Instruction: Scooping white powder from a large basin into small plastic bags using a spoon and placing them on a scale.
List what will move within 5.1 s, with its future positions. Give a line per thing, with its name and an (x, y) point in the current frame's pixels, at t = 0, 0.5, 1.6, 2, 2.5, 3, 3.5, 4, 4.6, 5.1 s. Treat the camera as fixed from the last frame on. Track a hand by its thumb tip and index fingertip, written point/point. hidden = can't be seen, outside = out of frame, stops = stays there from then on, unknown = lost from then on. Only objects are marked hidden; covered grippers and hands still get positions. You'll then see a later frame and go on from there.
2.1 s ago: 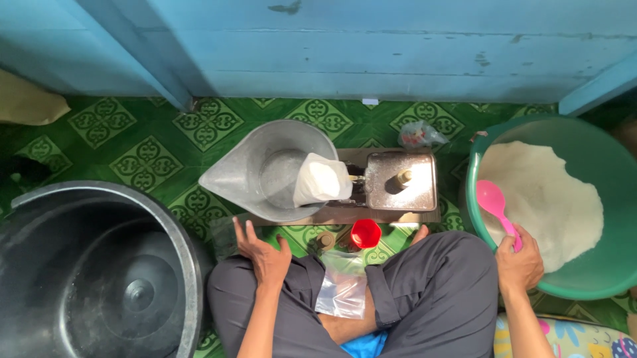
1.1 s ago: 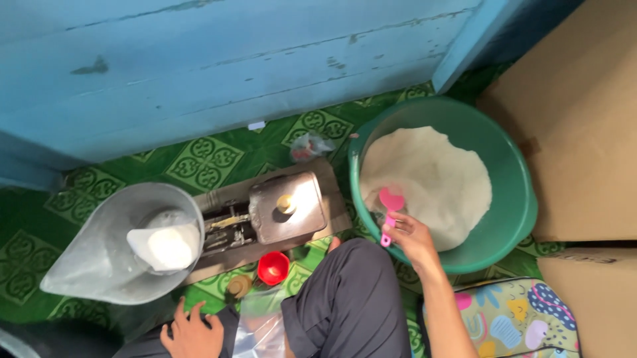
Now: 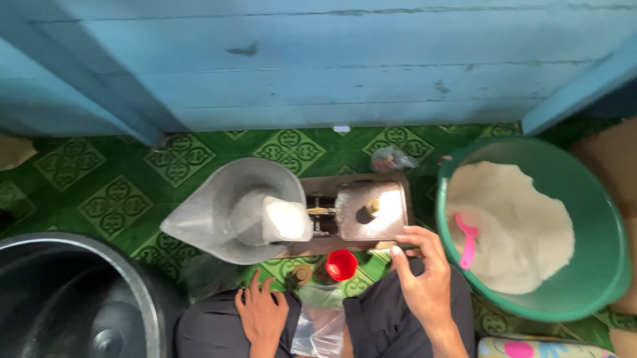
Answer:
small plastic bag of white powder: (286, 220) (286, 220) (269, 224) (272, 221) (272, 221) (267, 220) (218, 242) outside outside outside
left hand: (275, 294)/(271, 283) (274, 292)/(270, 282) (273, 290)/(270, 280) (273, 290)/(270, 280) (274, 290)/(270, 280) (270, 291)/(268, 282) (246, 313)/(235, 307) outside outside outside
right hand: (394, 254)/(398, 242) (296, 218)/(298, 203) (271, 202)/(270, 194) (284, 208)/(286, 192) (284, 201)/(285, 195) (274, 197)/(274, 193) (210, 221)/(207, 216) outside outside outside

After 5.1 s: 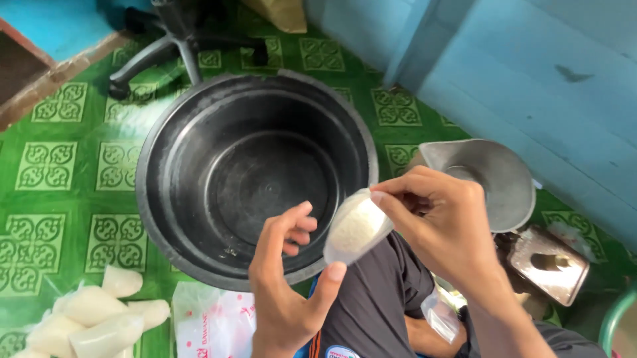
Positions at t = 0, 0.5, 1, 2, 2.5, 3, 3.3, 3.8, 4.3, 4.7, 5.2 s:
small plastic bag of white powder: (357, 228) (304, 218) (305, 227) (321, 225) stops
small clear plastic bag: (442, 312) (442, 312) (442, 312) (442, 312) (429, 301) (435, 313) (483, 335) (489, 319) (459, 297) (448, 286) (461, 301)
left hand: (343, 266)/(310, 206) (283, 230)/(284, 224) (295, 243)/(295, 239) (390, 259)/(391, 246) (429, 315)/(431, 294) outside/(473, 315) (479, 345)/(483, 330) (463, 329)/(464, 313) (472, 311)/(464, 295) (494, 304)/(486, 290) (502, 313)/(504, 303)
right hand: (380, 202)/(376, 197) (320, 205)/(316, 201) (325, 216)/(326, 217) (474, 276)/(477, 267) (434, 328)/(444, 312) (465, 343)/(465, 337) outside/(566, 352) (595, 342)/(593, 336) (533, 322)/(549, 308) (484, 318)/(496, 294) (516, 322)/(520, 313)

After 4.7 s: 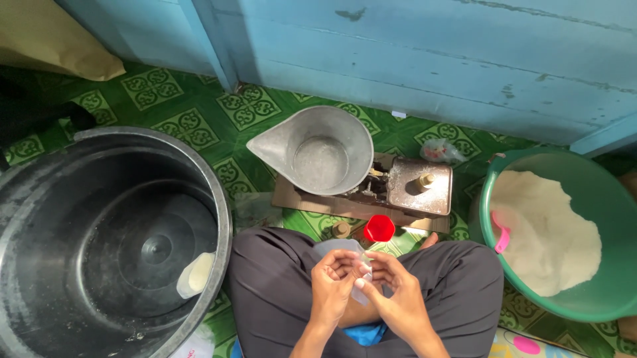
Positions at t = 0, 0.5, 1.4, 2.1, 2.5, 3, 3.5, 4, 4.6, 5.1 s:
pink plastic spoon: (503, 232) (503, 232) (503, 232) (501, 239) (522, 249) (585, 261) (628, 264) (601, 251) outside (518, 266)
small clear plastic bag: (345, 261) (365, 267) (424, 274) (456, 287) (494, 274) (529, 250) (536, 256) (537, 249) (537, 251) (548, 248)
left hand: (364, 268)/(357, 258) (371, 274)/(368, 265) (409, 285)/(422, 263) (443, 293)/(460, 275) (481, 265)/(493, 254) (521, 240)/(529, 228) (537, 241)/(541, 229) (538, 243)/(546, 231) (523, 248)/(534, 230) (534, 245)/(545, 228)
right hand: (359, 287)/(365, 257) (391, 272)/(392, 261) (448, 287)/(445, 277) (498, 241)/(498, 244) (542, 273)/(532, 262) (630, 290)/(621, 275) outside (633, 262)/outside outside (531, 280)/(535, 290)

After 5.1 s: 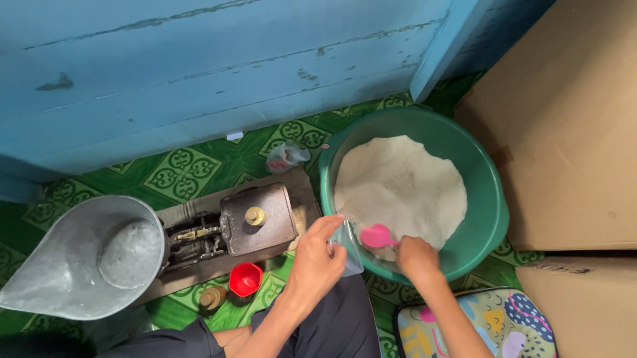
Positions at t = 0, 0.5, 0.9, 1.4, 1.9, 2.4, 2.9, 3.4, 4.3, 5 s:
pink plastic spoon: (384, 238) (380, 224) (418, 220) (437, 237) (402, 251) (420, 243) (400, 240) (368, 224) (438, 223) (424, 236)
small clear plastic bag: (346, 247) (348, 245) (359, 242) (375, 253) (376, 250) (368, 250) (345, 247) (346, 244) (377, 239) (378, 244)
left hand: (334, 250)/(343, 223) (335, 242)/(344, 239) (350, 235)/(361, 216) (369, 233)/(375, 216) (373, 241)/(381, 222) (352, 244)/(362, 223) (331, 248)/(341, 224) (331, 248)/(339, 223) (363, 235)/(368, 213) (366, 237)/(370, 215)
right hand: (396, 248)/(406, 253) (400, 236)/(403, 238) (449, 227)/(452, 228) (474, 231)/(480, 231) (424, 248)/(441, 255) (447, 247)/(470, 250) (418, 246)/(419, 246) (382, 240)/(381, 234) (476, 233)/(477, 225) (460, 237)/(460, 229)

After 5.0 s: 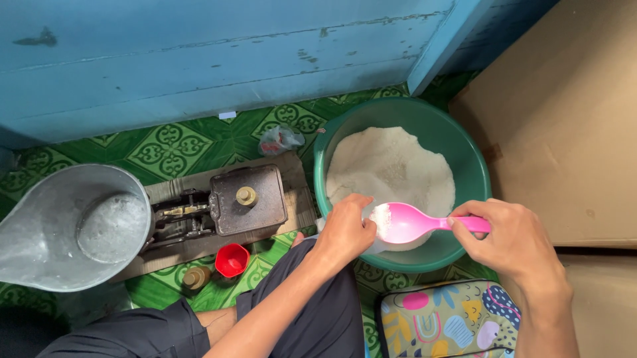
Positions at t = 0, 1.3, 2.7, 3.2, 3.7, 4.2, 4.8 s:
pink plastic spoon: (426, 223) (429, 210) (405, 205) (439, 205) (427, 213) (408, 213) (409, 214)
small clear plastic bag: (374, 231) (343, 210) (350, 204) (362, 205) (368, 206) (370, 209) (362, 214)
left hand: (363, 223)/(368, 202) (324, 217)/(338, 181) (355, 217)/(353, 187) (370, 218)/(368, 192) (374, 216)/(374, 192) (371, 219)/(375, 192) (356, 220)/(359, 193)
right hand: (459, 227)/(458, 219) (454, 225)/(459, 221) (427, 218)/(427, 215) (473, 211)/(473, 209) (461, 214)/(462, 210) (432, 209)/(436, 206) (432, 223)/(443, 217)

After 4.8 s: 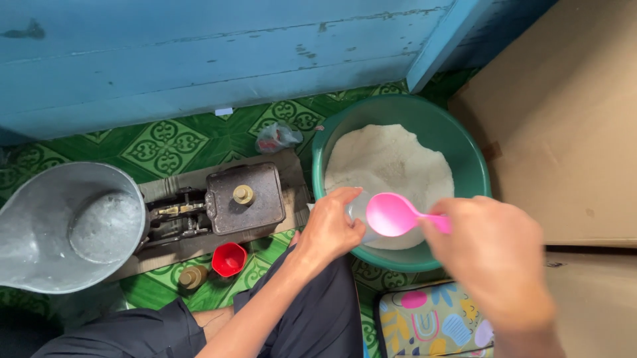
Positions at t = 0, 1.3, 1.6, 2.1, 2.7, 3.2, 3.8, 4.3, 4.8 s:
pink plastic spoon: (408, 217) (378, 234) stops
small clear plastic bag: (359, 216) (191, 314) (105, 354) (42, 324) outside outside (88, 217) (105, 214) (118, 211)
left hand: (353, 222)/(357, 194) (189, 344)/(186, 279) outside/(102, 317) outside/(16, 348) outside outside (48, 239)/(62, 200) (61, 235)/(77, 198) (68, 233)/(72, 196)
right hand: (432, 227)/(443, 220) (307, 273)/(312, 244) (173, 342)/(184, 263) (88, 280)/(67, 273) outside (35, 210)/(37, 208) (115, 210)/(116, 199) (133, 186)/(129, 185) (145, 218)/(162, 178)

